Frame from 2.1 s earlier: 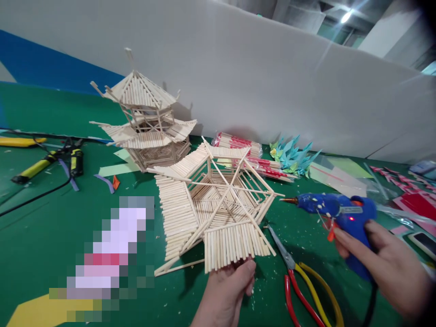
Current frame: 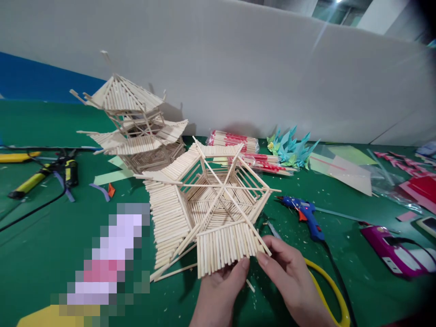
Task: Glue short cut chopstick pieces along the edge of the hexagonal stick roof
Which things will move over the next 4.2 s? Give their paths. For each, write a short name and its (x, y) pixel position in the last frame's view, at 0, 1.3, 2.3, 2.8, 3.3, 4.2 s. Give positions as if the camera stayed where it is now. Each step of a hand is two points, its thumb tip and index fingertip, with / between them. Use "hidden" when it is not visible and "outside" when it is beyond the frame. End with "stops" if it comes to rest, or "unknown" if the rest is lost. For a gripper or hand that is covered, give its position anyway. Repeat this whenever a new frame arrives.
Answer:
long wooden chopstick: hidden (163, 269) (163, 269) (163, 269) (163, 269) (132, 304)
left hand: (245, 256)/(235, 234) (247, 260)/(239, 246) (236, 254)/(236, 252) (175, 285)/(174, 288) (196, 244)/(199, 237) (172, 271)/(176, 261)
right hand: (256, 251)/(253, 261) (255, 255)/(247, 254) (251, 256)/(243, 247) (295, 255)/(297, 246) (261, 215)/(257, 201) (276, 214)/(272, 203)

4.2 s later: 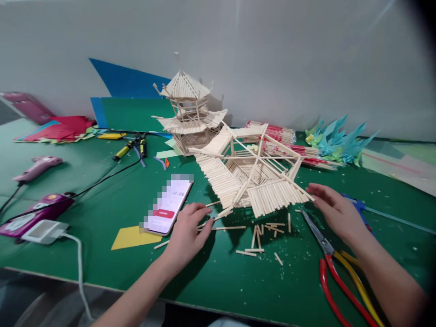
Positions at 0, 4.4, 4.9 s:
long wooden chopstick: (183, 234) (258, 239) (260, 243)
left hand: (211, 219)/(214, 215) (256, 214)/(256, 228) (257, 212)/(260, 220)

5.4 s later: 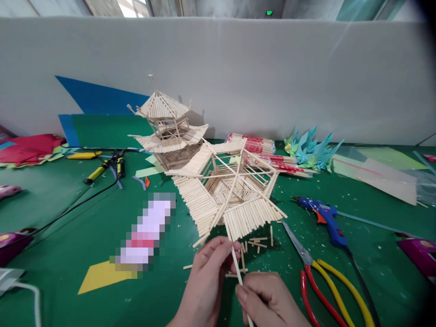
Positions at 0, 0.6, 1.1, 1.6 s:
long wooden chopstick: (238, 272) (238, 270) (235, 275) (222, 279)
left hand: (234, 241)/(236, 247) (236, 243)/(236, 250) (237, 259)/(242, 266) (249, 282)/(261, 278)

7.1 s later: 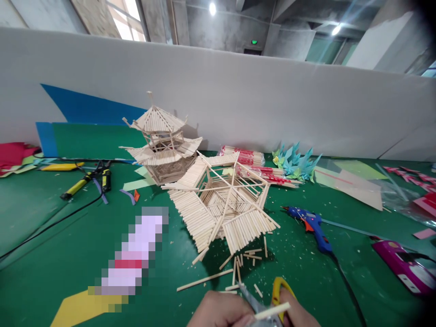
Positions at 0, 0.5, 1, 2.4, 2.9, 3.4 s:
long wooden chopstick: hidden hidden (250, 314) outside hidden hidden

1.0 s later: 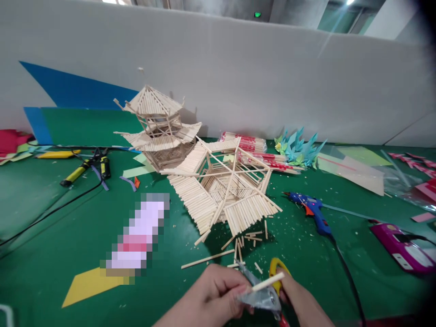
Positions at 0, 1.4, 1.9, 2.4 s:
long wooden chopstick: (251, 290) outside hidden hidden
left hand: (256, 296)/(257, 323) (255, 324)/outside unknown

